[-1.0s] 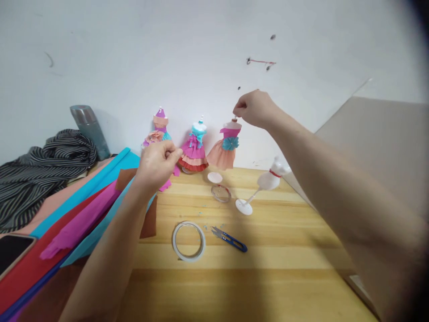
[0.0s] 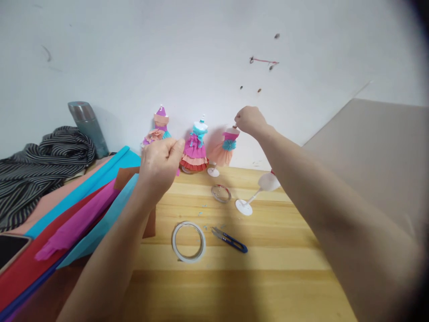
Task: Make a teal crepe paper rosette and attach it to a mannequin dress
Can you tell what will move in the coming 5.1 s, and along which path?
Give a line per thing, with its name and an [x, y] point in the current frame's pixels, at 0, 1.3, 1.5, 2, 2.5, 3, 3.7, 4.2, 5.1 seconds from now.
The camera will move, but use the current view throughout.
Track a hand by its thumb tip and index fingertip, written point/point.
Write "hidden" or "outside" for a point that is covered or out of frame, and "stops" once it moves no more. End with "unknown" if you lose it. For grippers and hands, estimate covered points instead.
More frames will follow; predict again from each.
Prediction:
white tape roll: [188, 241] [188, 241] [188, 241] [188, 241] [189, 242] [189, 240] [205, 234] [202, 233] [199, 244]
left hand: [182, 142]/[174, 162] [256, 173]/[238, 205] [212, 205]/[210, 214] [173, 226]/[178, 229] [187, 224]/[186, 226] [183, 224]/[182, 227] [186, 215]/[182, 215] [180, 207]/[174, 208] [194, 224]/[190, 229]
right hand: [238, 122]/[236, 123] [204, 250]/[194, 245] [205, 247]/[196, 245] [201, 256]/[194, 249] [197, 264]/[192, 259] [197, 263]/[192, 258] [203, 251]/[204, 253] [219, 247]/[210, 251] [221, 277]/[199, 250]

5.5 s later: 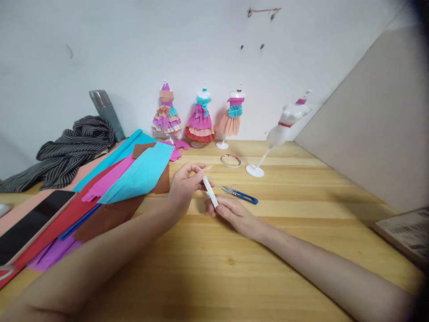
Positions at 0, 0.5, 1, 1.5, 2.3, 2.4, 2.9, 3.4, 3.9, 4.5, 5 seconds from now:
white tape roll: [210, 191] [208, 191] [209, 193] [206, 195] [218, 193] [218, 195] [217, 207] [221, 210] [217, 191] [184, 165] [185, 178]
left hand: [205, 170]/[200, 177] [202, 174]/[198, 178] [203, 181]/[199, 171] [211, 183]/[207, 158] [211, 196]/[243, 179] [212, 198]/[246, 181] [247, 252]/[277, 273] [255, 287]/[281, 263] [220, 200]/[204, 209] [182, 177]/[182, 180] [189, 184]/[178, 187]
right hand: [217, 206]/[211, 216] [215, 206]/[207, 213] [219, 214]/[202, 210] [228, 222]/[207, 214] [229, 184]/[232, 190] [229, 184]/[232, 190] [231, 201]/[218, 191] [237, 210]/[236, 207] [222, 195]/[217, 184] [200, 267]/[174, 250] [216, 200]/[204, 188]

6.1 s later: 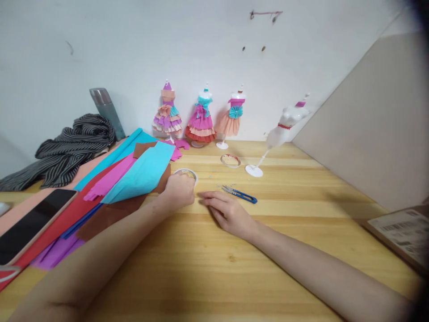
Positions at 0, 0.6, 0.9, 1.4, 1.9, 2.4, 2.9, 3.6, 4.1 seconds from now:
blue thread snips: [240, 194] [240, 194] [240, 194] [225, 187] [223, 190] hidden hidden hidden [232, 196]
left hand: [191, 189]/[190, 187] [195, 173]/[189, 178] [205, 181]/[199, 187] stops
right hand: [211, 205]/[199, 205] [225, 177]/[213, 174] [217, 172]/[208, 173] [232, 185]/[221, 186] [224, 187]/[213, 184] [214, 190]/[210, 194] [212, 193]/[211, 197] [214, 189]/[216, 194] [217, 177]/[228, 184]

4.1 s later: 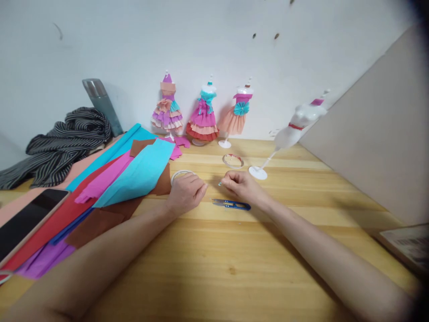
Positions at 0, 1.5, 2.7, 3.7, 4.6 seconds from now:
bare white mannequin with red waistband: [288, 136] [288, 136] [204, 172] [223, 205] [214, 194]
left hand: [206, 184]/[199, 193] [165, 147]/[164, 155] [195, 136]/[191, 143] [199, 143]/[208, 162] [212, 153]/[215, 167]
right hand: [219, 181]/[230, 187] [269, 164]/[270, 164] [208, 213]/[215, 217] [225, 159]/[217, 151] [223, 158]/[213, 156]

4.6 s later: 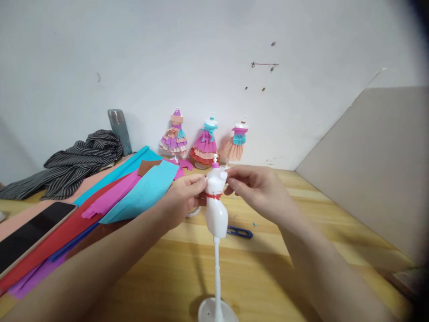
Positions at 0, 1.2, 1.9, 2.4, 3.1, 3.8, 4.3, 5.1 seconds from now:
bare white mannequin with red waistband: [217, 216] [229, 206] [230, 219] [232, 228] [232, 232] [225, 233] [228, 224] [217, 212]
left hand: [216, 177]/[218, 189] [220, 182]/[218, 175] [220, 181]/[225, 198] [236, 195]/[224, 201] [213, 173]/[212, 188] [213, 177]/[209, 187] [212, 177]/[215, 182] [219, 184]/[216, 174]
right hand: [225, 182]/[217, 180] [215, 187]/[217, 184] [217, 193]/[212, 171] [221, 190]/[207, 180] [211, 198]/[213, 183] [206, 194]/[206, 181] [209, 190]/[210, 184] [224, 170]/[217, 168]

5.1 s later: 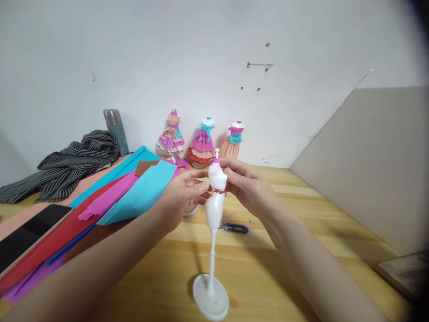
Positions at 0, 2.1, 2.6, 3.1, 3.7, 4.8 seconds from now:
bare white mannequin with red waistband: [214, 210] [228, 189] [229, 184] [216, 179] [224, 180] [215, 171]
light teal crepe paper sheet: [141, 192] [152, 183] [141, 156] [78, 85] [104, 92] [131, 128]
left hand: [215, 183]/[213, 173] [158, 183]/[148, 164] [144, 152]/[142, 151] [96, 113]/[92, 112] [120, 116]/[111, 117] unknown
right hand: [220, 169]/[214, 167] [228, 168]/[227, 154] [236, 161]/[238, 144] [222, 168]/[232, 144] [208, 182]/[211, 162] [206, 178]/[210, 170]

